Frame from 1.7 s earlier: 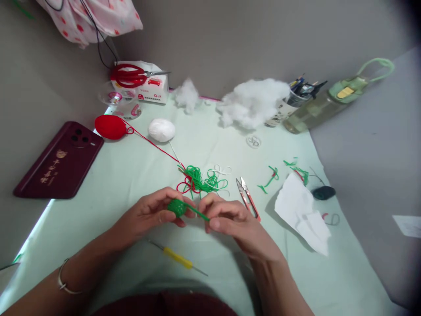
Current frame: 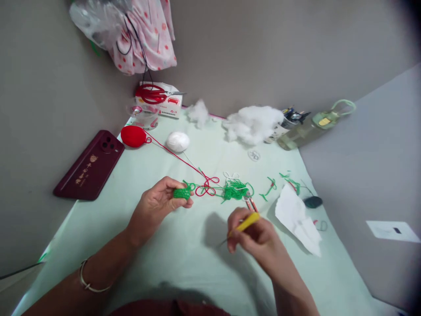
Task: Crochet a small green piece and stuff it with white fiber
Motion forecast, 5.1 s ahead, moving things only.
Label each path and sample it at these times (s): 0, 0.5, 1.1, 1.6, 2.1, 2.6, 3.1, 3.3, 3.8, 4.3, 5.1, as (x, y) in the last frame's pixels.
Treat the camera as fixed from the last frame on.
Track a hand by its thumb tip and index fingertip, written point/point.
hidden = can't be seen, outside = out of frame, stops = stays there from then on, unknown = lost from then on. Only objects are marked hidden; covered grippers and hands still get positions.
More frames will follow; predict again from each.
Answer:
small green crochet piece: (182, 193) (189, 200) (197, 205) (213, 222) (228, 243) (217, 211) (212, 207) (212, 212) (213, 205) (211, 210) (212, 211)
yellow-handled crochet hook: (247, 223) (244, 196) (225, 198) (243, 222) (254, 233) (248, 217) (241, 228) (241, 233) (251, 225) (249, 207) (249, 210)
tangled green yarn: (236, 190) (236, 190) (236, 190) (236, 190) (239, 197) (235, 189) stops
left hand: (187, 197)/(182, 192) (195, 205)/(188, 201) (203, 210)/(196, 203) (204, 216)/(201, 195) (164, 163)/(154, 189) (218, 219)/(207, 206) (214, 212)/(213, 190) (214, 216)/(215, 202) (214, 210)/(210, 180) (213, 216)/(213, 183) (211, 217)/(212, 186)
right hand: (228, 229)/(232, 235) (229, 193)/(226, 191) (215, 197)/(210, 196) (223, 218)/(224, 212) (238, 233)/(235, 228) (225, 207)/(226, 206) (220, 207)/(217, 203) (222, 209)/(219, 205) (226, 208)/(225, 203) (232, 204)/(223, 201) (231, 206)/(225, 203)

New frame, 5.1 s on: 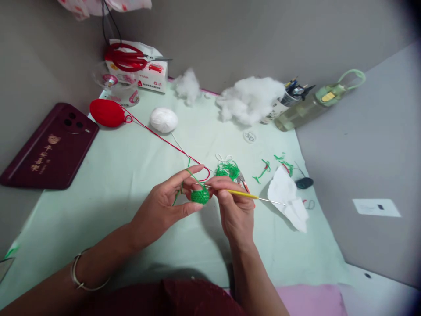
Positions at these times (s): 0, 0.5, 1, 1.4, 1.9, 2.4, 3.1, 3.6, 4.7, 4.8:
small green crochet piece: (201, 196) (198, 194) (202, 196) (202, 201) (201, 199) (199, 200) (204, 200) (198, 201) (202, 207) (202, 206)
yellow-handled crochet hook: (241, 194) (233, 195) (243, 193) (252, 189) (257, 197) (257, 200) (223, 241) (260, 221) (250, 202) (248, 208)
left hand: (200, 203)/(201, 169) (198, 201)/(202, 185) (203, 202)/(206, 171) (203, 207)/(210, 177) (203, 206)/(209, 174) (201, 205)/(207, 195) (208, 206)/(209, 180) (202, 206)/(207, 174) (206, 212)/(212, 180) (206, 214)/(212, 182)
right hand: (221, 191)/(215, 187) (216, 188)/(212, 186) (229, 189)/(223, 187) (240, 190)/(228, 193) (241, 194)/(228, 195) (234, 199)/(221, 200) (209, 210)/(202, 206) (234, 208)/(224, 202) (230, 199)/(220, 199) (225, 200)/(216, 200)

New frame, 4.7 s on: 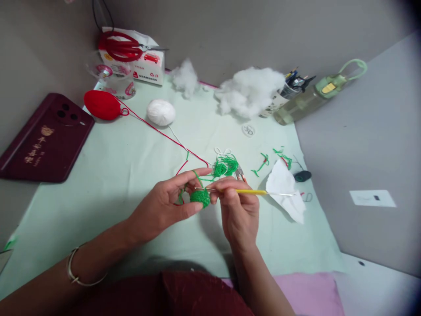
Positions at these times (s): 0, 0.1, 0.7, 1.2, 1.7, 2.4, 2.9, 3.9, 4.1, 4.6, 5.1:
yellow-handled crochet hook: (248, 191) (247, 197) (250, 184) (246, 212) (249, 186) (222, 236) (256, 196) (242, 203) (247, 192) (249, 186) (235, 234)
left hand: (204, 202)/(211, 171) (205, 204)/(211, 174) (199, 205)/(207, 181) (195, 199)/(200, 190) (196, 200)/(204, 186) (204, 197)/(208, 174) (198, 201)/(209, 179) (210, 204)/(214, 175) (208, 206)/(212, 174) (204, 208)/(211, 185) (206, 196)/(207, 175)
right hand: (228, 188)/(218, 189) (223, 190)/(214, 190) (234, 188)/(221, 192) (218, 203)/(207, 197) (230, 187)/(219, 188) (208, 203)/(199, 201) (236, 192)/(226, 191) (219, 194)/(211, 191) (228, 191)/(219, 190) (233, 189)/(221, 193) (210, 207)/(200, 199)

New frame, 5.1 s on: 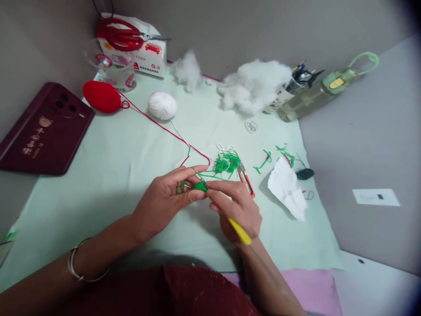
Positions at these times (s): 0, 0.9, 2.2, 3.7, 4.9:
small green crochet piece: (200, 187) (197, 196) (198, 196) (196, 192) (196, 187)
yellow-handled crochet hook: (238, 229) (254, 185) (250, 181) (243, 184) (229, 184)
left hand: (208, 191)/(209, 170) (200, 189)/(217, 176) (203, 204)/(211, 177) (201, 202)/(212, 174) (200, 188)/(212, 163)
right hand: (212, 201)/(202, 193) (242, 183)/(230, 185) (233, 186)/(221, 189) (235, 179)/(228, 183) (202, 185)/(202, 173)

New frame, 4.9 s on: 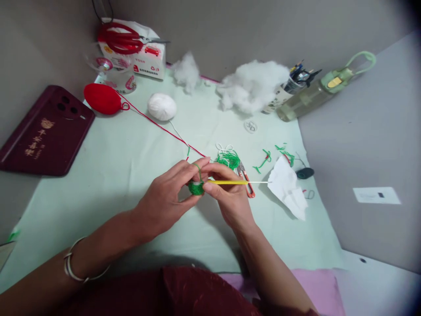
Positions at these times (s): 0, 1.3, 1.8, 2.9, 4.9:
small green crochet piece: (196, 187) (198, 177) (194, 189) (198, 189) (248, 243)
yellow-handled crochet hook: (228, 183) (223, 170) (218, 174) (217, 173) (269, 208)
left hand: (200, 188)/(211, 163) (203, 181)/(205, 165) (198, 193)/(206, 177) (203, 186)/(202, 173) (156, 155)/(145, 150)
right hand: (201, 184)/(201, 172) (205, 172)/(206, 179) (199, 181)/(202, 191) (205, 176)/(206, 186) (261, 225)/(240, 233)

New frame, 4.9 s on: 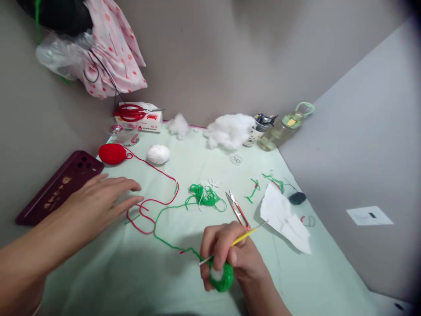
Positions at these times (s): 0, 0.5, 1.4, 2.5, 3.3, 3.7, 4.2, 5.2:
small green crochet piece: (222, 276) (212, 231) (192, 215) (194, 219) (192, 220) (193, 226) (193, 231) (188, 216)
yellow-handled crochet hook: (238, 240) (240, 223) (216, 233) (226, 211) (232, 213) (229, 212) (227, 211) (228, 232)
left hand: (150, 198)/(142, 195) (90, 157)/(145, 191) (191, 216)/(193, 192) (195, 227)/(191, 214) (195, 227)/(195, 200) (195, 234)/(198, 211) (192, 237)/(198, 227) (190, 221)/(191, 200)
right hand: (230, 257)/(216, 268) (222, 220)/(212, 220) (197, 215)/(190, 205) (214, 209)/(209, 207) (217, 210)/(207, 210) (218, 214)/(208, 217) (215, 218)/(205, 224) (203, 223)/(193, 218)

